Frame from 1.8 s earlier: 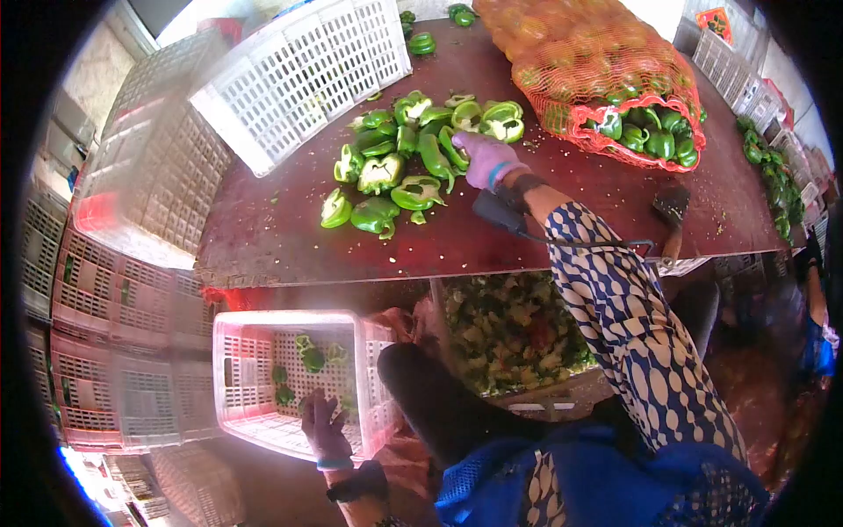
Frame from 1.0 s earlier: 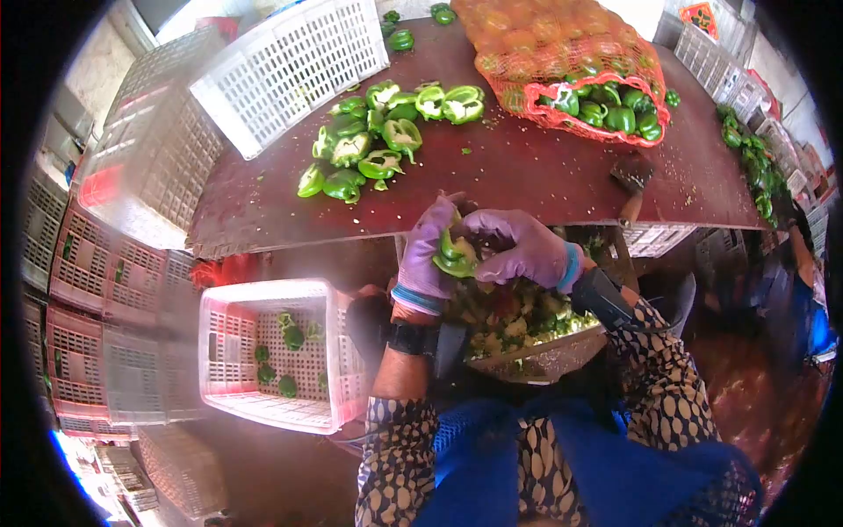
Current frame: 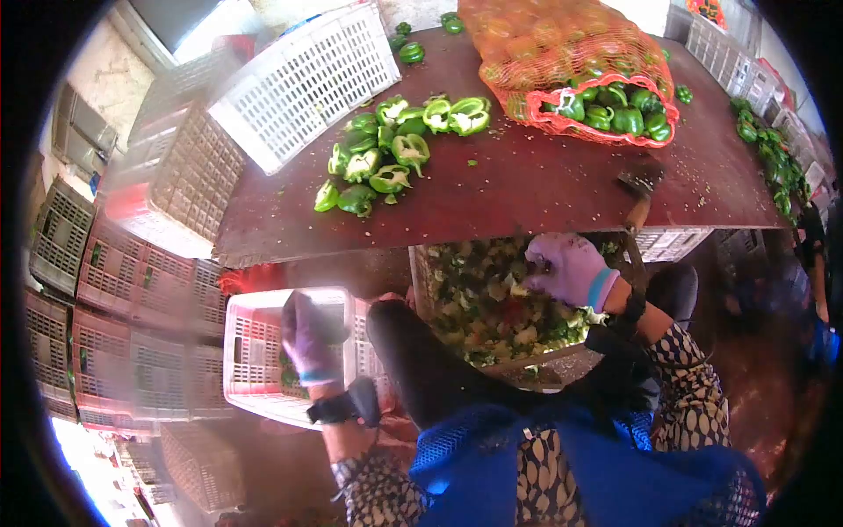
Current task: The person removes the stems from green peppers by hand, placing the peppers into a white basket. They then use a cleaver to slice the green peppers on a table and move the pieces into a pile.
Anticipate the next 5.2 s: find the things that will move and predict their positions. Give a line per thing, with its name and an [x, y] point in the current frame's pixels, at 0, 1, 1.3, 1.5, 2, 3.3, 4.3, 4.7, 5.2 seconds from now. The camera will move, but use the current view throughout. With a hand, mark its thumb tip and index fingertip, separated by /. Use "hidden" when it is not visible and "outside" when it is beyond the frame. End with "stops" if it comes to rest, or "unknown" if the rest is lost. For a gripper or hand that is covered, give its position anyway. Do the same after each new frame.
green pepper half with stem: [390, 179] [431, 242] [456, 258] [459, 263] [453, 260] hidden hidden hidden hidden
dark green pepper half: [357, 199] [357, 199] [357, 199] [357, 199] [357, 199] [349, 196] [406, 281] [437, 304] [444, 304]
left hand: [306, 298]/[302, 290] [400, 266]/[413, 251] [475, 267]/[466, 241] [479, 274]/[472, 247] [435, 246]/[457, 241] [335, 320]/[344, 315] [369, 250]/[409, 231] [411, 263]/[450, 246] [418, 254]/[457, 245]
right hand: [526, 276]/[537, 257] [446, 263]/[445, 238] [467, 297]/[472, 275] [471, 296]/[475, 276] [455, 281]/[458, 273] [369, 229]/[362, 215] [439, 302]/[411, 277] [456, 297]/[443, 289] [451, 316]/[442, 290]

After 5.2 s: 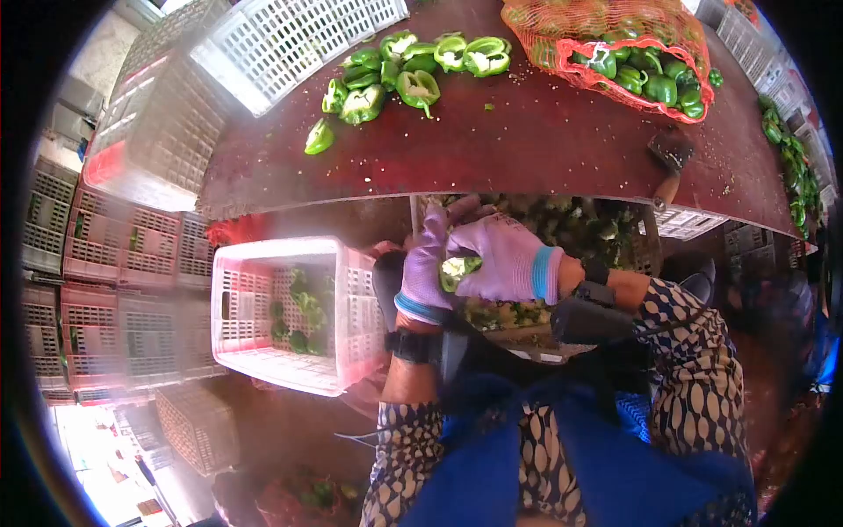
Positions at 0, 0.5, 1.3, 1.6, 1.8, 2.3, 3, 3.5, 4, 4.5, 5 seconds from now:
dark green pepper half: [456, 271] [445, 242] hidden hidden hidden hidden hidden hidden hidden hidden hidden
hollow green pepper half with stem: [418, 88] [418, 88] [415, 97] [418, 181] [434, 218] [443, 213] hidden hidden hidden hidden hidden
green pepper half with white core: [486, 61] [486, 61] [486, 61] [486, 61] [486, 61] [486, 61] [476, 57] [453, 141] [470, 220] [425, 220] hidden
left hand: [428, 210]/[473, 201] [417, 196]/[463, 187] [338, 279]/[344, 271] [388, 186]/[407, 172] [426, 178]/[442, 165] [409, 183]/[434, 172] [299, 316]/[309, 309] [377, 192]/[411, 180] [456, 162]/[488, 164] [380, 180]/[408, 176] [302, 312]/[310, 307]
right hand: [463, 285]/[453, 252] [462, 278]/[459, 247] [421, 123]/[424, 100] [432, 218]/[431, 189] [442, 253]/[440, 226] [457, 260]/[466, 231] [467, 76]/[483, 62] [463, 176]/[457, 140] [481, 270]/[476, 218] [496, 292]/[508, 258] [449, 68]/[459, 52]

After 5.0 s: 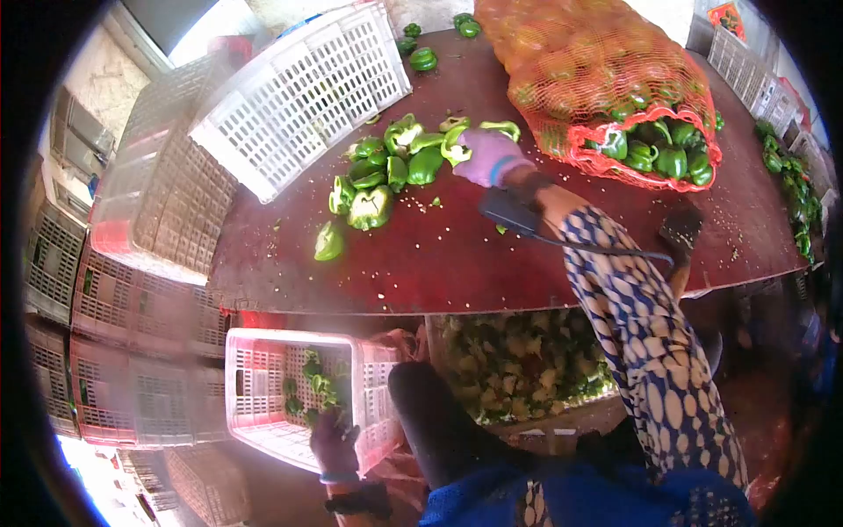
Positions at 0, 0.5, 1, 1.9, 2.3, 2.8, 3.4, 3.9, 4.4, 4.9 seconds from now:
small green pepper half: [456, 145] [460, 210] [478, 339] [503, 372] [345, 386] hidden hidden hidden hidden hidden
narrow hollow green pepper piece: [501, 130] [501, 130] [501, 130] [501, 130] [501, 130] [488, 132] [509, 192] [498, 321] [529, 398] [440, 425]
left hand: [323, 417]/[330, 411] [367, 364]/[379, 346] [471, 302]/[495, 305] [503, 354]/[541, 338] [325, 377]/[333, 355] [332, 422]/[335, 415] [369, 396]/[373, 382] [529, 339]/[505, 290] [539, 414]/[547, 352] [441, 432]/[451, 391]
right hand: [458, 170]/[467, 148] [462, 234]/[464, 213] [490, 392]/[490, 350] [526, 404]/[518, 384] [563, 361]/[562, 337] [492, 146]/[495, 133] [511, 200]/[522, 191] [526, 323]/[517, 325] [548, 383]/[544, 364] [543, 410]/[543, 382]

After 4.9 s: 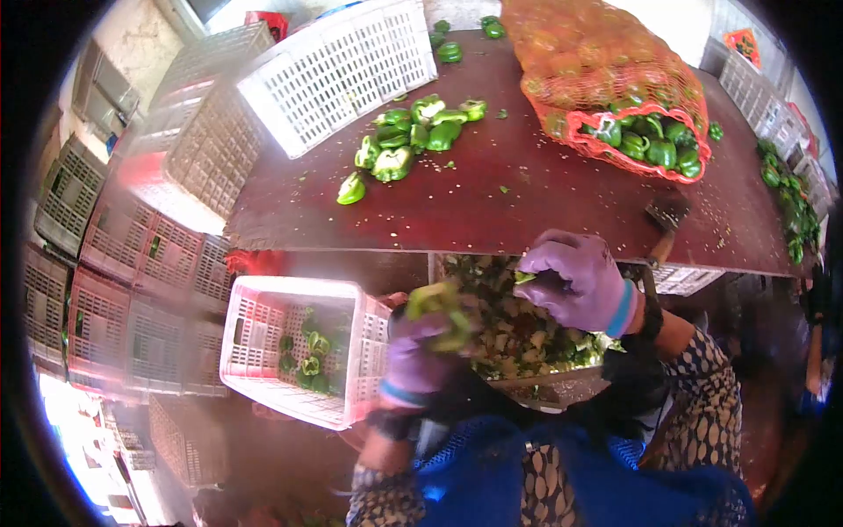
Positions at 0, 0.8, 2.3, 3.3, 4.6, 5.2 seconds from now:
large green pepper half with white core: [393, 163] [381, 169] [486, 284] [472, 243] hidden hidden
light green pepper half: [350, 188] [350, 188] [350, 188] [350, 188] [362, 188] [405, 260]
left hand: [439, 319]/[450, 287] [351, 350]/[357, 346] [469, 264]/[497, 249] [401, 271]/[449, 248] [323, 343]/[332, 333] [355, 246]/[405, 223]
right hand: [530, 293]/[530, 272] [392, 179]/[389, 161] [504, 281]/[490, 273] [509, 253]/[487, 241] [366, 196]/[367, 183] [430, 255]/[424, 227]

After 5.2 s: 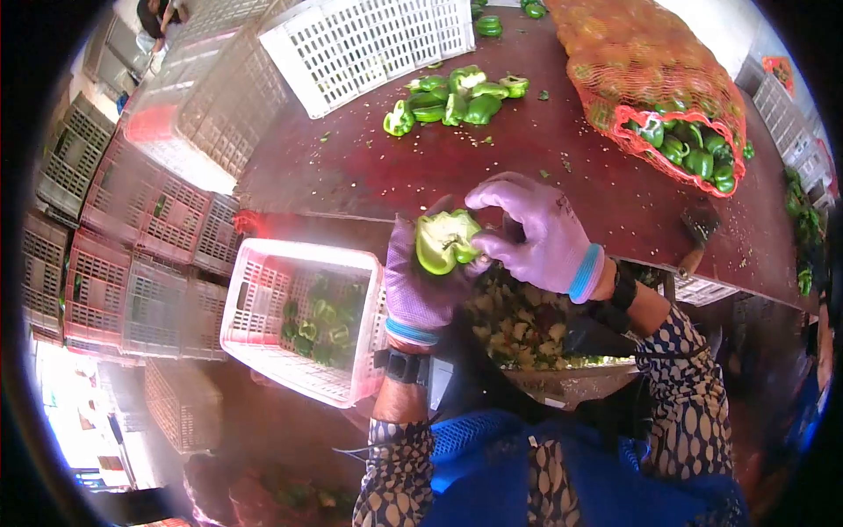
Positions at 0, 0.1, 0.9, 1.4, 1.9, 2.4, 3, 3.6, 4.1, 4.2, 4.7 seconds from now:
light green pepper half: [447, 241] [468, 245] [542, 289] [557, 299] [536, 286] [521, 290] [342, 299] hidden hidden hidden hidden
green pepper wedge: [454, 109] [454, 109] [454, 109] [454, 109] [454, 109] [454, 109] [454, 109] [461, 100] [459, 198] [469, 237] [501, 269]
left hand: [392, 221]/[451, 200] [403, 221]/[463, 201] [550, 298]/[513, 209] [554, 294]/[559, 235] [553, 297]/[541, 238] [526, 295]/[520, 240] [306, 301]/[334, 278] [354, 339]/[362, 330] [407, 223]/[449, 215] [428, 200]/[480, 195] [497, 240]/[510, 217]
right hand: [480, 241]/[477, 209] [486, 247]/[484, 213] [562, 300]/[545, 287] [563, 298]/[538, 288] [537, 290]/[544, 283] [522, 293]/[536, 290] [545, 269]/[551, 253] [461, 123]/[456, 120] [468, 218]/[464, 185] [468, 261]/[465, 221] [511, 271]/[508, 251]

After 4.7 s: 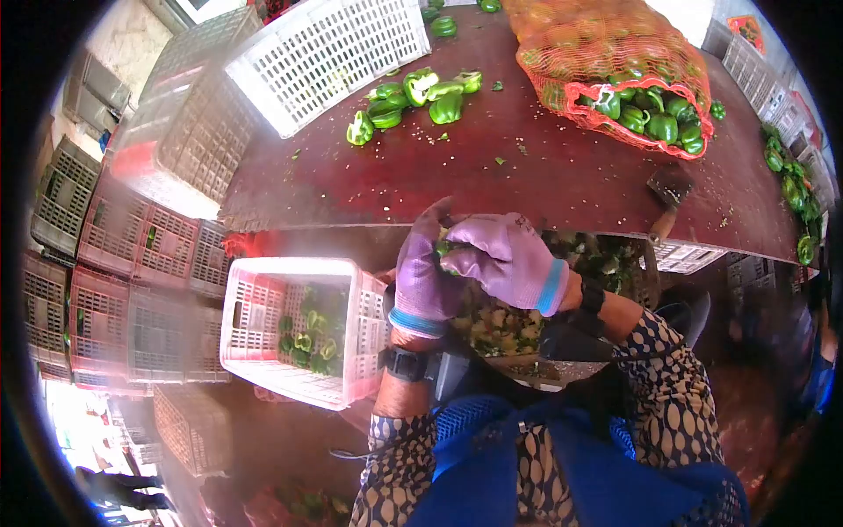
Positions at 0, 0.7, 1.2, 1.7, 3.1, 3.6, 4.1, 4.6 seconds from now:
green pepper wedge: [448, 253] [464, 253] [324, 318] hidden hidden hidden hidden hidden
glossy green pepper half: [447, 108] [447, 108] [447, 108] [443, 120] [473, 248] [317, 310] hidden hidden
curved green pepper piece: [445, 90] [445, 90] [445, 90] [445, 90] [445, 90] [445, 90] [438, 97] [429, 207]
left hand: [435, 225]/[454, 203] [470, 253]/[461, 221] [300, 309]/[297, 314] [340, 299]/[348, 297] [437, 206]/[476, 219] [282, 308]/[289, 308] [328, 287]/[340, 288] [420, 213]/[433, 197]
right hand: [450, 252]/[448, 234] [457, 276]/[464, 261] [486, 215]/[486, 192] [442, 133]/[446, 109] [492, 306]/[479, 287] [470, 170]/[480, 153] [434, 113]/[440, 108] [445, 242]/[435, 227]

